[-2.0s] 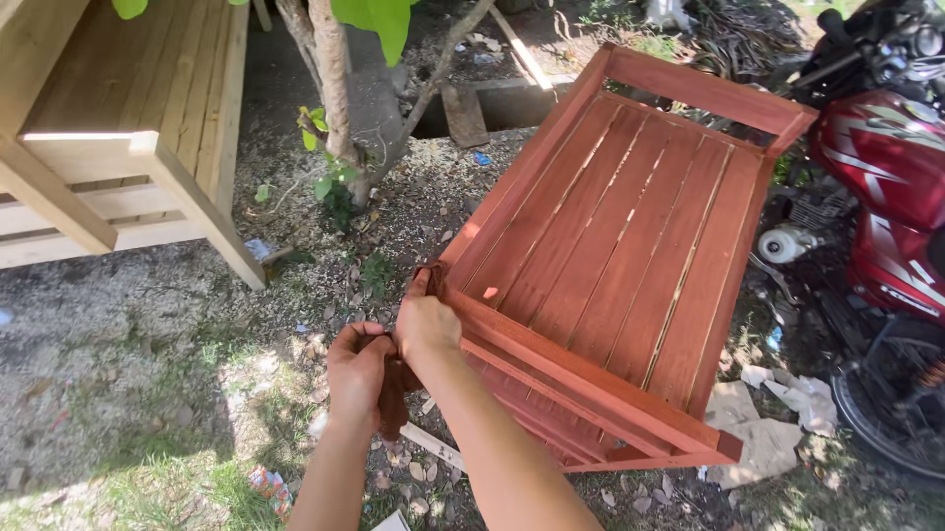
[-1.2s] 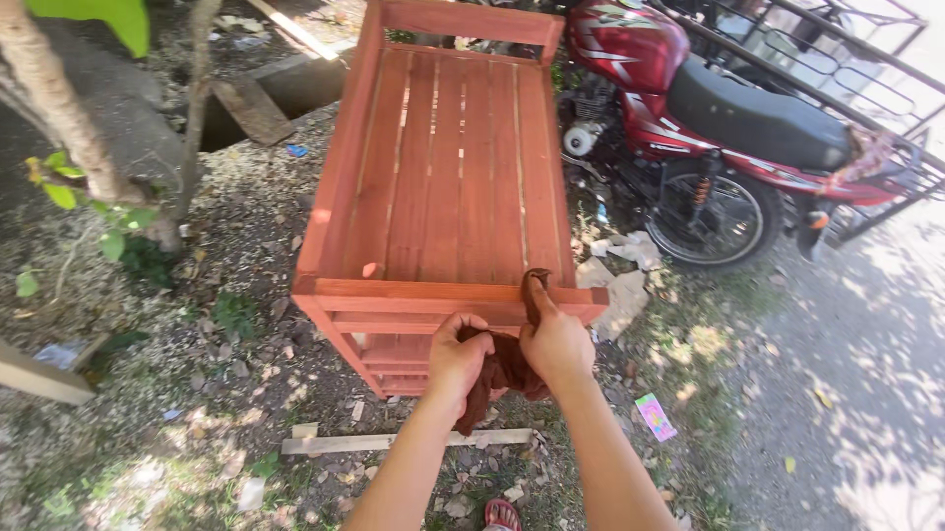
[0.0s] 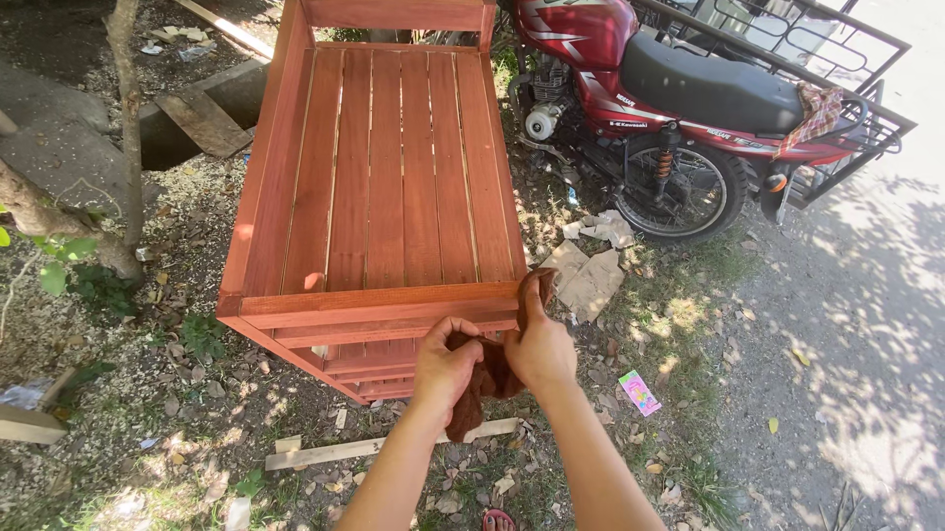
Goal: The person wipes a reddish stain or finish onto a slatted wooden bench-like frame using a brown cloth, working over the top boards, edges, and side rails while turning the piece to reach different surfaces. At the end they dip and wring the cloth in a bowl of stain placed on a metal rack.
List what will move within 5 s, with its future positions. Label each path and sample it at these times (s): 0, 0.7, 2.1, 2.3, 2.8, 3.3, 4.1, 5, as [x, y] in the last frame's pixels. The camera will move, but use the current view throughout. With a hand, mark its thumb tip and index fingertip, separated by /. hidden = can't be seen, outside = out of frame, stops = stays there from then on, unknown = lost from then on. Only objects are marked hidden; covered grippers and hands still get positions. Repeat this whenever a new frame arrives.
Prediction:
brown cloth: [493, 367] [531, 374] [488, 289] [399, 306] [254, 315] [558, 308] [522, 274] [458, 303]
left hand: [478, 349]/[476, 337] [512, 352]/[510, 343] [382, 308]/[381, 296] [312, 310]/[306, 300] [176, 351]/[163, 342] [427, 317]/[428, 311] [476, 272]/[515, 281] [401, 269]/[449, 278]
right hand: [522, 329]/[536, 273] [563, 347]/[563, 312] [470, 297]/[510, 273] [343, 315]/[384, 281] [210, 332]/[231, 293] [569, 308]/[591, 297] [534, 254]/[547, 218] [508, 292]/[490, 289]

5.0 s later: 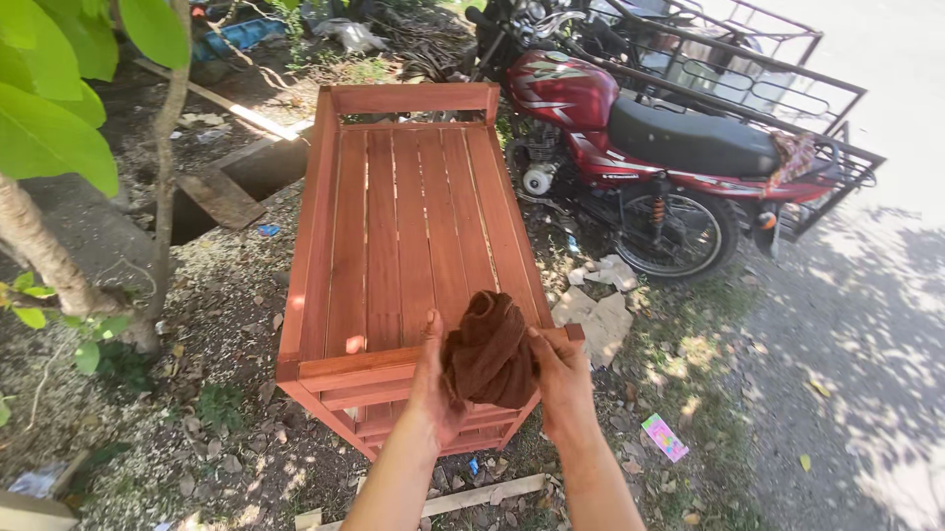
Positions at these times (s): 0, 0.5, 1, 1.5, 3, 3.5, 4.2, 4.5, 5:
brown cloth: [490, 351] [623, 305] [682, 239] [628, 159] [513, 309] [503, 259] [511, 303] [509, 313] [502, 256]
left hand: [439, 324]/[480, 328] [590, 276]/[611, 280] [656, 225]/[634, 214] [598, 171]/[621, 162] [493, 310]/[492, 300] [492, 256]/[477, 267] [490, 312]/[487, 302] [490, 318]/[489, 303] [502, 230]/[482, 250]
right hand: [535, 337]/[517, 336] [658, 286]/[641, 286] [711, 176]/[690, 185] [661, 102]/[646, 97] [460, 333]/[451, 334] [453, 282]/[440, 285] [461, 335]/[445, 347] [460, 351]/[447, 363] [454, 274]/[442, 279]

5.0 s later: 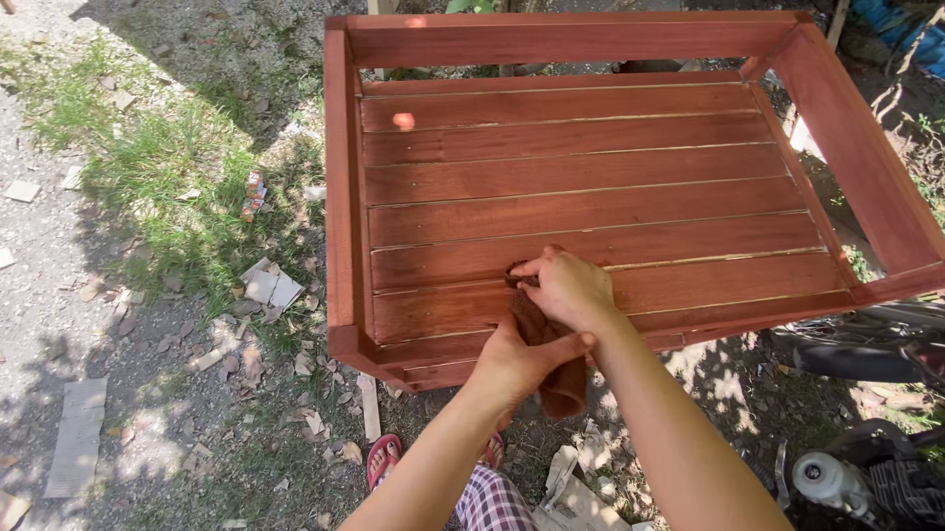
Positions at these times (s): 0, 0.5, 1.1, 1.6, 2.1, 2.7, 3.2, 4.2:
brown cloth: [557, 361] [676, 329] [615, 334] [717, 324] [761, 328] [772, 327] [710, 268] [754, 253]
left hand: [582, 341]/[554, 320] [717, 347]/[684, 319] [645, 346]/[617, 330] [752, 331]/[726, 319] [794, 338]/[759, 324] [801, 336]/[778, 327] [730, 239]/[732, 220] [796, 238]/[798, 220]
right hand: [524, 289]/[519, 275] [661, 280]/[654, 267] [594, 284]/[584, 274] [692, 278]/[682, 268] [737, 275]/[730, 268] [754, 277]/[752, 267] [765, 256]/[721, 264] [786, 248]/[758, 242]

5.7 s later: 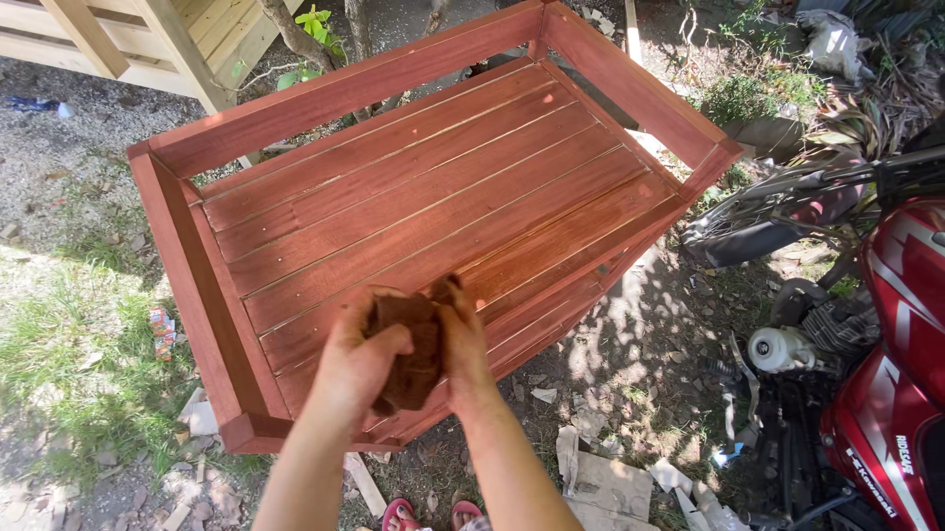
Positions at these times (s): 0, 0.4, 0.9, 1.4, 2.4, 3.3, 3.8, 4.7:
brown cloth: [412, 347] [534, 343] [422, 424] [416, 419] [348, 442] [464, 389] [540, 349] [655, 267]
left hand: [404, 342]/[406, 307] [539, 351]/[523, 319] [413, 413]/[402, 390] [404, 419]/[390, 397] [327, 442]/[309, 428] [446, 374]/[431, 363] [535, 333]/[515, 314] [666, 264]/[645, 242]
right hand: [444, 304]/[433, 280] [536, 298]/[557, 256] [422, 373]/[408, 329] [414, 363]/[418, 312] [329, 390]/[322, 358] [444, 342]/[426, 310] [522, 308]/[507, 279] [646, 241]/[645, 207]

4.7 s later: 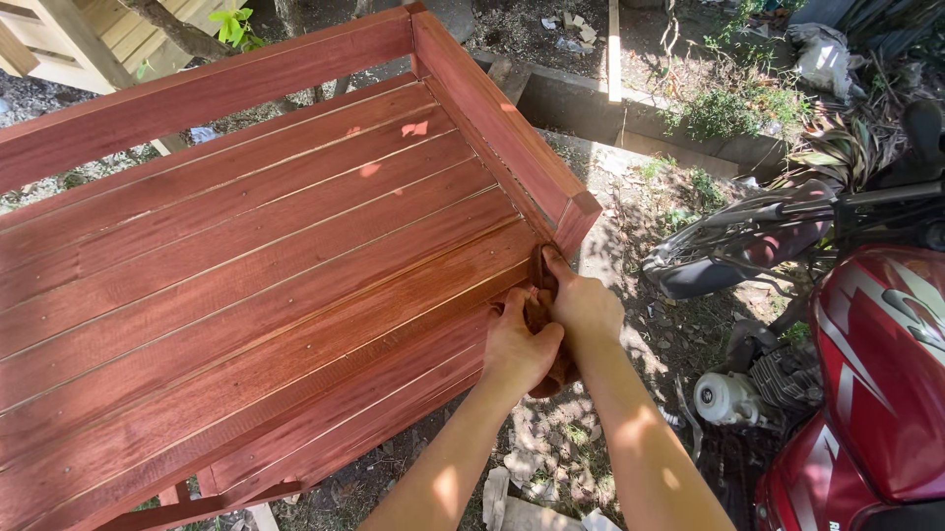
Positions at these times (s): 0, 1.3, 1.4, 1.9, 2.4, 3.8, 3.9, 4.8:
brown cloth: [546, 327] outside outside outside outside outside outside outside
left hand: [551, 329]/[534, 298] outside/[128, 522] outside outside outside outside outside outside
right hand: [543, 294]/[547, 253] [147, 490]/[151, 419] [121, 510]/[120, 437] [102, 516]/[115, 453] outside outside/[34, 428] outside/[34, 479] outside

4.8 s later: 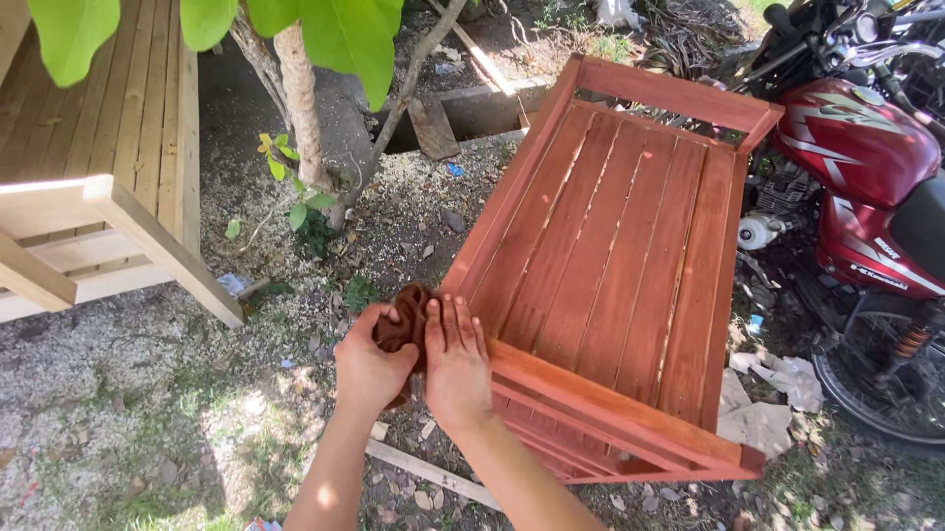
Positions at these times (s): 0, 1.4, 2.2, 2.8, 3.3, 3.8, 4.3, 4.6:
brown cloth: [405, 329] [440, 373] [573, 288] [567, 271] [547, 310] [556, 325] [545, 320] [539, 399]
left hand: [409, 341]/[395, 317] [464, 342]/[443, 336] [562, 247]/[575, 255] [546, 254]/[551, 235] [506, 248]/[513, 237] [477, 248]/[483, 235] [499, 272]/[507, 260] [493, 252]/[493, 251]
right hand: [435, 356]/[436, 304] [459, 394]/[484, 359] [601, 237]/[599, 239] [550, 282]/[563, 222] [530, 295]/[538, 287] [512, 336]/[527, 325] [529, 325]/[542, 317] [514, 394]/[518, 385]

